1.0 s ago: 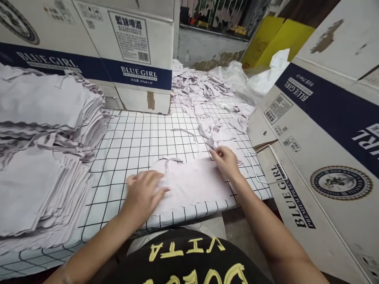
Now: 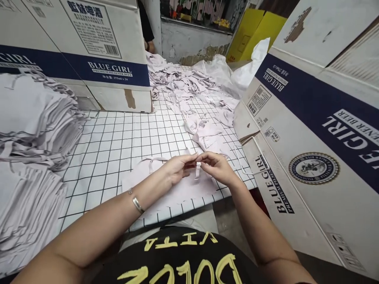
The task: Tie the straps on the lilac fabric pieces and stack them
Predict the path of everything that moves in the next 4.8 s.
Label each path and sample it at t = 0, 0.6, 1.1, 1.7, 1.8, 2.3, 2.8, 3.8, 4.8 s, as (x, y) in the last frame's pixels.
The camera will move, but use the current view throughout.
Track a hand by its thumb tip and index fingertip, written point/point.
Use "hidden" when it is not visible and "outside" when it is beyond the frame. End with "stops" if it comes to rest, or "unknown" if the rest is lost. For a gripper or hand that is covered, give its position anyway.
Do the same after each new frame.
left hand: (200, 155)/(199, 157) (190, 155)/(188, 161) (203, 154)/(199, 168) (199, 156)/(194, 155) (192, 167)/(185, 162) (188, 172)/(185, 172) (187, 171)/(185, 174) (162, 178)/(155, 174) unknown
right hand: (200, 163)/(198, 161) (198, 159)/(194, 168) (193, 168)/(195, 178) (198, 158)/(200, 159) (198, 158)/(200, 158) (191, 163)/(193, 163) (189, 168)/(189, 168) (200, 168)/(209, 167) outside

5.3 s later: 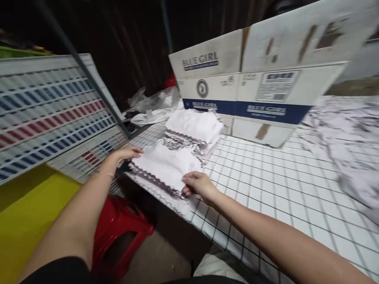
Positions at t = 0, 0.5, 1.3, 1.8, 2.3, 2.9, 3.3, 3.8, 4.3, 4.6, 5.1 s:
lilac fabric piece with straps: (166, 164) (208, 179) stops
lilac fabric piece with straps: (361, 183) (376, 208) (349, 189) (293, 195) (293, 202) (297, 206) (285, 211) (304, 204) (291, 208) (283, 204) (292, 203)
left hand: (146, 155)/(144, 152) (289, 162)/(278, 160) outside (298, 163)/(305, 162) (291, 190)/(286, 185) (314, 188)/(323, 164) (315, 186)/(316, 181) (319, 190)/(321, 168) (263, 202)/(265, 193) (283, 187)/(280, 185) (332, 187)/(317, 183)
right hand: (179, 180)/(180, 179) outside outside outside/(370, 189) outside/(375, 207) outside/(367, 230) (335, 269)/(335, 243) outside outside (366, 238)/(372, 234) (335, 207)/(335, 197)

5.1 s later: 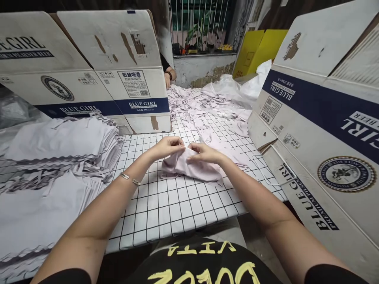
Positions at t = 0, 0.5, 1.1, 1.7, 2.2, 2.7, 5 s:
lilac fabric piece with straps: (188, 166) (184, 133) (185, 125) (184, 144) (189, 188) (189, 185) (209, 156)
left hand: (185, 148)/(182, 149) (151, 123)/(148, 123) (139, 115)/(138, 116) (147, 168)/(150, 162) (155, 227)/(155, 220) (153, 199)/(154, 194) unknown
right hand: (190, 159)/(191, 153) (221, 126)/(221, 125) (229, 114)/(229, 114) (224, 149)/(221, 144) (234, 202)/(231, 199) (228, 191)/(227, 188) (320, 41)/(288, 77)

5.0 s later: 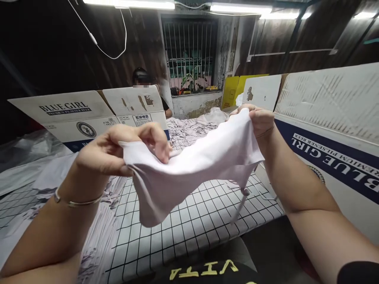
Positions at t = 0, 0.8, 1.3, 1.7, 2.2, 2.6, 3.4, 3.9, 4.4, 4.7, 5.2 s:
lilac fabric piece with straps: (192, 166) (167, 136) (182, 180) (189, 193) (190, 209) (186, 204) (186, 205) (182, 199) (161, 196) (182, 210) (182, 212)
left hand: (130, 173)/(131, 175) (149, 115)/(145, 121) (228, 182)/(224, 184) (227, 198)/(228, 194) (185, 238)/(185, 220) (185, 238)/(186, 218) (186, 238)/(185, 219) (184, 232)/(184, 216) unknown
right hand: (241, 107)/(238, 119) (192, 139)/(195, 137) (152, 257)/(147, 227) unknown

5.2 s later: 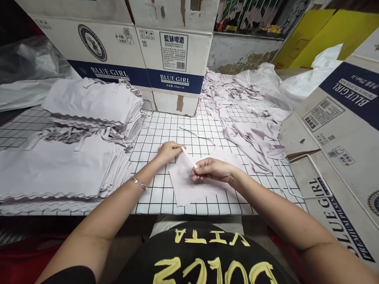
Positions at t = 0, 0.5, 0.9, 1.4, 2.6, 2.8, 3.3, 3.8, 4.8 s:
lilac fabric piece with straps: (200, 180) (201, 176) (204, 175) (203, 175) (203, 175) (205, 174) (209, 186) (197, 178) (214, 192)
left hand: (184, 148)/(186, 148) (182, 147)/(184, 148) (184, 158)/(185, 153) (193, 169)/(192, 168) (182, 174)/(174, 170) (175, 183)/(170, 186) (205, 188)/(203, 182) (230, 211)/(226, 199) (239, 163)/(243, 164)
right hand: (195, 171)/(194, 174) (206, 187)/(203, 189) (204, 153)/(205, 152) (198, 155)/(201, 153) (218, 160)/(225, 155) (239, 171)/(246, 173) (222, 154)/(226, 153) (211, 129)/(214, 129) (240, 190)/(245, 183)

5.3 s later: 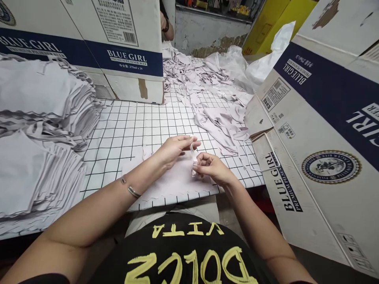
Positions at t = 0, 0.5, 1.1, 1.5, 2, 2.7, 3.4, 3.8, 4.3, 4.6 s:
left hand: (195, 139)/(196, 141) (184, 166)/(182, 164) (187, 163)/(183, 165) (186, 164)/(183, 165) stops
right hand: (193, 169)/(198, 164) (195, 154)/(197, 152) (189, 160)/(186, 156) (190, 161)/(187, 158) (187, 161)/(189, 160) (186, 159)/(191, 151) (189, 161)/(193, 157) (188, 161)/(190, 157) stops

